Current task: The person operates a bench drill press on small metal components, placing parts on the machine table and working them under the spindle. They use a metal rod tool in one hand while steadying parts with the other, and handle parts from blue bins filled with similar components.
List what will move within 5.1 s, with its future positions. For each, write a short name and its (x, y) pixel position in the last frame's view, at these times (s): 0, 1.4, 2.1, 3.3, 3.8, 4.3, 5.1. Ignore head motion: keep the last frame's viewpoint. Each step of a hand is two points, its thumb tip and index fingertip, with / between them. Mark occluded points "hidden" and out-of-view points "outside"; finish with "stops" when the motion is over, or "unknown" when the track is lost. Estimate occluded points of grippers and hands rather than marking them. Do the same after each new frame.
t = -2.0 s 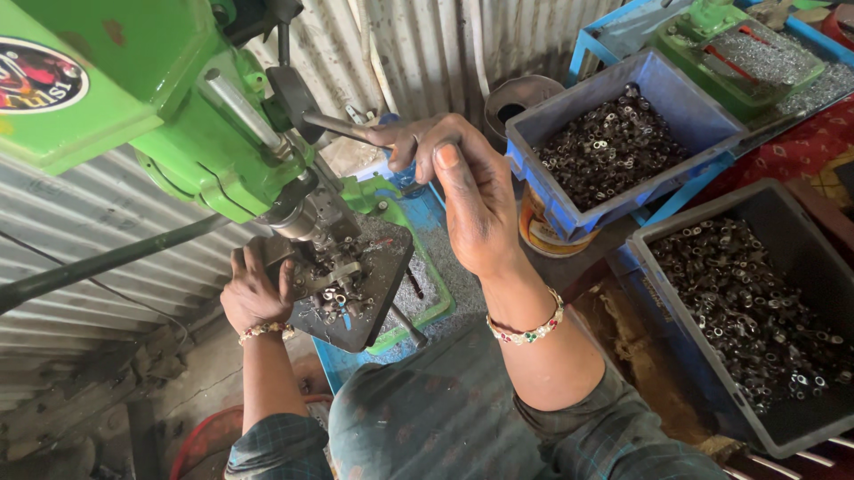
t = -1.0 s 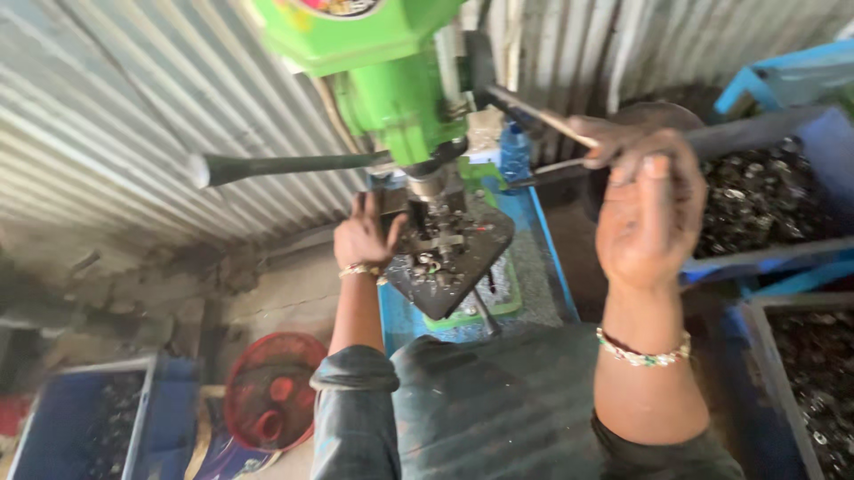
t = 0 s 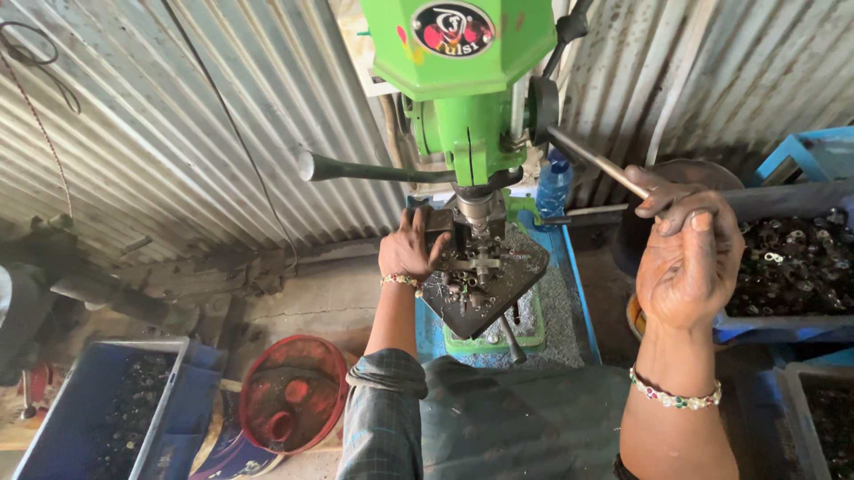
drill press feed handle: (607, 167) (638, 84) stops
metal jig clamp lever: (470, 264) (454, 285) (458, 285) (459, 283) (460, 282) (461, 282) (468, 264)
small metal component: hidden (499, 256) (534, 280) hidden hidden hidden hidden
small metal component: hidden hidden hidden (502, 277) (515, 266) (492, 251) hidden
left hand: (448, 232)/(422, 207) (425, 254)/(393, 244) (428, 253)/(393, 233) (429, 253)/(393, 238) (421, 249)/(388, 234) (423, 237)/(382, 220) (442, 229)/(415, 198)
right hand: (710, 214)/(668, 233) (494, 247)/(499, 220) (554, 278)/(553, 269) (488, 274)/(508, 258) (507, 276)/(514, 252) (483, 257)/(485, 241) (548, 251)/(555, 246)

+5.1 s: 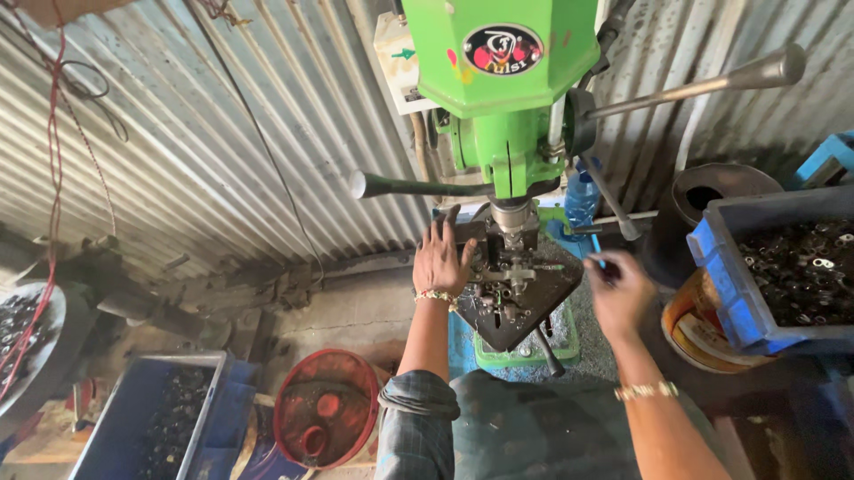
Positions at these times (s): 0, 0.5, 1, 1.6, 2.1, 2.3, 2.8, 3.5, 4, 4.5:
drill press feed handle: (683, 92) (685, 91) (652, 152) (647, 163) (641, 164) (641, 166) (643, 170) (643, 178) (683, 83) (683, 83)
metal jig clamp lever: (502, 275) (504, 274) (502, 275) (501, 276) (499, 276) (499, 276) (502, 275) (502, 276) (502, 274) (491, 295)
left hand: (474, 240)/(446, 211) (478, 241)/(450, 221) (479, 242)/(452, 222) (476, 243)/(453, 221) (476, 243)/(453, 221) (475, 243)/(452, 221) (477, 244)/(454, 222) (477, 244)/(453, 221) (467, 246)/(433, 233) (458, 262)/(419, 251)
right hand: (585, 260)/(593, 255) (822, 64)/(780, 73) (751, 168)/(725, 166) (734, 190)/(711, 187) (725, 200)/(698, 197) (724, 203)/(695, 201) (725, 213)/(706, 213) (719, 227)/(702, 226) (660, 271)/(661, 238) (521, 253)/(526, 241)

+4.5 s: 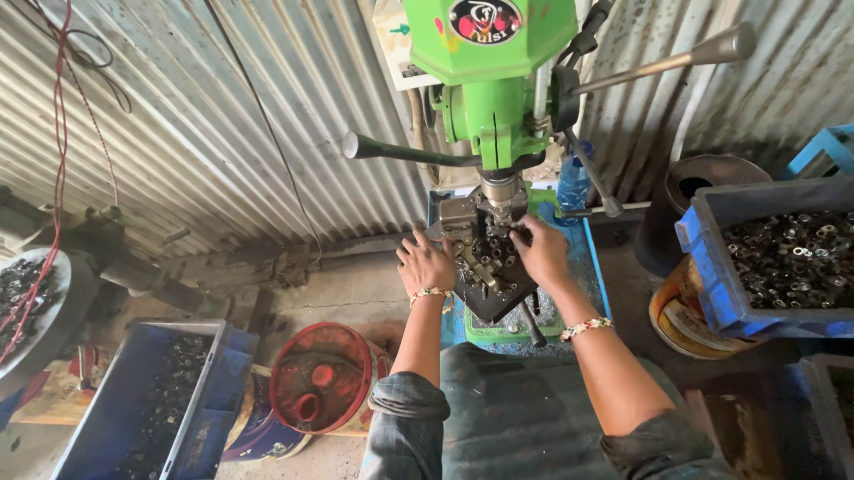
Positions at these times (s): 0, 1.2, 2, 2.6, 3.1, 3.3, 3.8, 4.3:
drill press feed handle: (654, 67) (654, 67) (654, 67) (654, 67) (653, 74) (652, 107) (636, 127) (628, 130)
metal jig clamp lever: (479, 271) (483, 268) (485, 269) (494, 248) stops
small metal component: hidden (523, 243) (502, 229) hidden hidden hidden hidden hidden
left hand: (448, 238)/(412, 227) (451, 236)/(417, 224) (451, 236)/(418, 223) (474, 218)/(447, 191) stops
right hand: (508, 231)/(514, 219) (517, 253)/(520, 239) (496, 223)/(499, 221) (670, 213)/(685, 205) (741, 70)/(728, 80) (752, 116)/(720, 142) (754, 154)/(707, 183) (743, 164)/(700, 186)

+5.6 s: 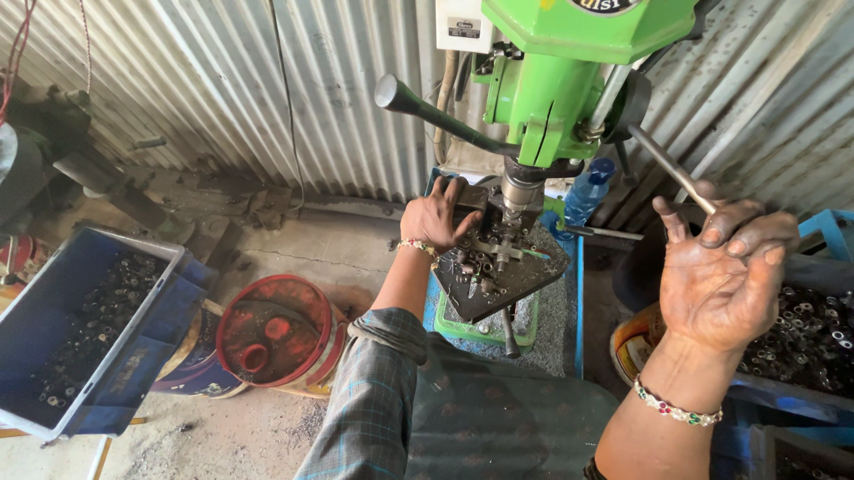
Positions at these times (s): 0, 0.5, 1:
left hand: (480, 214)/(457, 177) (476, 211)/(452, 177) (468, 197)/(442, 166)
right hand: (785, 254)/(734, 260) (768, 255)/(722, 259) (724, 299)/(716, 242)

